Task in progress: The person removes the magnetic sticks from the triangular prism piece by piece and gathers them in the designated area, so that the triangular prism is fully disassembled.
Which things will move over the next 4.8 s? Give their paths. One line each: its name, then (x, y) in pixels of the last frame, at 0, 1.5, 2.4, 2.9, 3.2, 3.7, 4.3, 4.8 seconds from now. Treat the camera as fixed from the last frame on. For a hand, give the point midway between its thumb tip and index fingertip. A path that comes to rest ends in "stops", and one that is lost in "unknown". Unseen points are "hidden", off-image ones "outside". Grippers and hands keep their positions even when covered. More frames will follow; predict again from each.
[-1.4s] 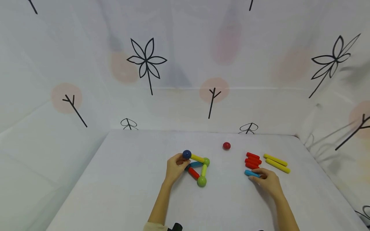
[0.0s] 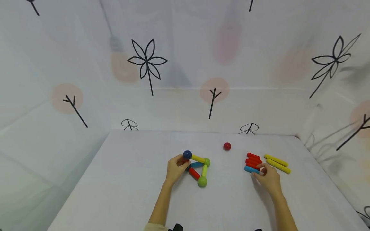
dark blue magnetic ball: (187, 155) (186, 153) (187, 154) (188, 151) (192, 149) (221, 153) (230, 157) (228, 154)
right hand: (260, 171) (189, 155) (189, 155) (190, 152) (196, 149) (225, 152) (236, 157) (235, 153)

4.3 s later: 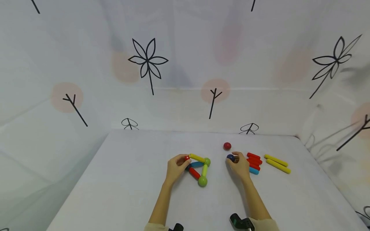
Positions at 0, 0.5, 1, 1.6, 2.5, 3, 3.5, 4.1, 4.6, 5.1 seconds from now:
long yellow magnetic stick: (197, 158) (197, 158) (197, 158) (197, 158) (196, 157) (194, 156) (193, 157) (197, 156) (213, 155) (220, 162)
right hand: (236, 157) (236, 154) (235, 152) (234, 152) (208, 158) (199, 163) (194, 159) (199, 157) (219, 151) (229, 163)

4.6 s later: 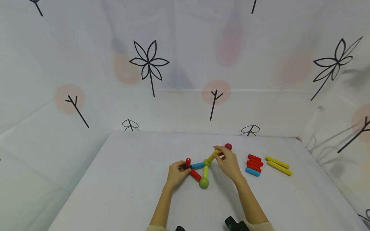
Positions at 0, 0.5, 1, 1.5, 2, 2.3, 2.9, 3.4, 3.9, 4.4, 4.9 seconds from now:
long yellow magnetic stick: (213, 156) (221, 163) (219, 166) (218, 166) (219, 167) (220, 167) (220, 170) (242, 169) (277, 177) (279, 179) (279, 174)
right hand: (219, 153) (229, 164) (226, 169) (226, 168) (226, 170) (227, 169) (227, 172) (249, 170) (284, 179) (289, 180) (295, 179)

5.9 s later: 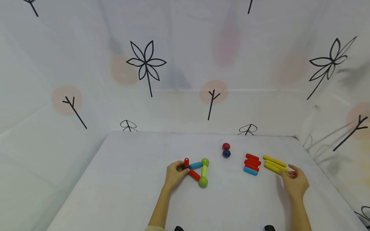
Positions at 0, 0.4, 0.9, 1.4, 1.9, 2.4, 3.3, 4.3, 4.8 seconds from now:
short red magnetic stick: (186, 162) (187, 163) (187, 163) (187, 162) (193, 164) (196, 163) (228, 167) (249, 179) (250, 175)
right hand: (290, 168) (244, 161) (210, 157) (191, 161) (197, 164) (201, 164) (235, 168) (258, 181) (260, 178)

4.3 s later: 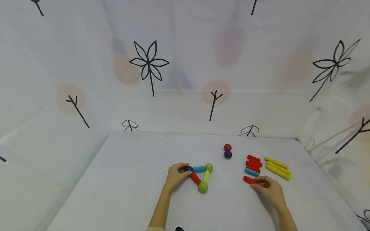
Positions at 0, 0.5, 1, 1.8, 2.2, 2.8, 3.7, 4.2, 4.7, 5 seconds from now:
green magnetic ball: (209, 167) (209, 167) (209, 168) (210, 170) (208, 170) (208, 170) (212, 168) (216, 163) (214, 154) (215, 151)
left hand: (195, 169) (195, 169) (195, 169) (196, 169) (195, 167) (205, 170) (203, 170) (199, 167) stops
right hand: (260, 183) (261, 180) (263, 179) (223, 167) (212, 168) (211, 170) (215, 169) (220, 162) (220, 154) (220, 151)

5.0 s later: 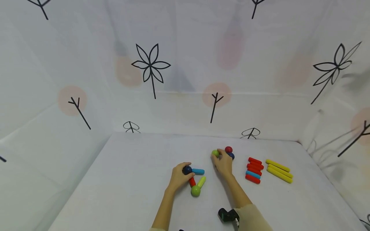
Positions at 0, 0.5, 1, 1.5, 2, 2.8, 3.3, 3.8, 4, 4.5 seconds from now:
short blue magnetic stick: (198, 171) (198, 171) (198, 171) (195, 171) (198, 171) (202, 171) (216, 172) (238, 177) (246, 180) (253, 184)
right hand: (221, 153) (222, 151) (222, 153) (202, 167) (199, 172) (202, 172) (217, 173) (240, 177) (249, 180) (257, 185)

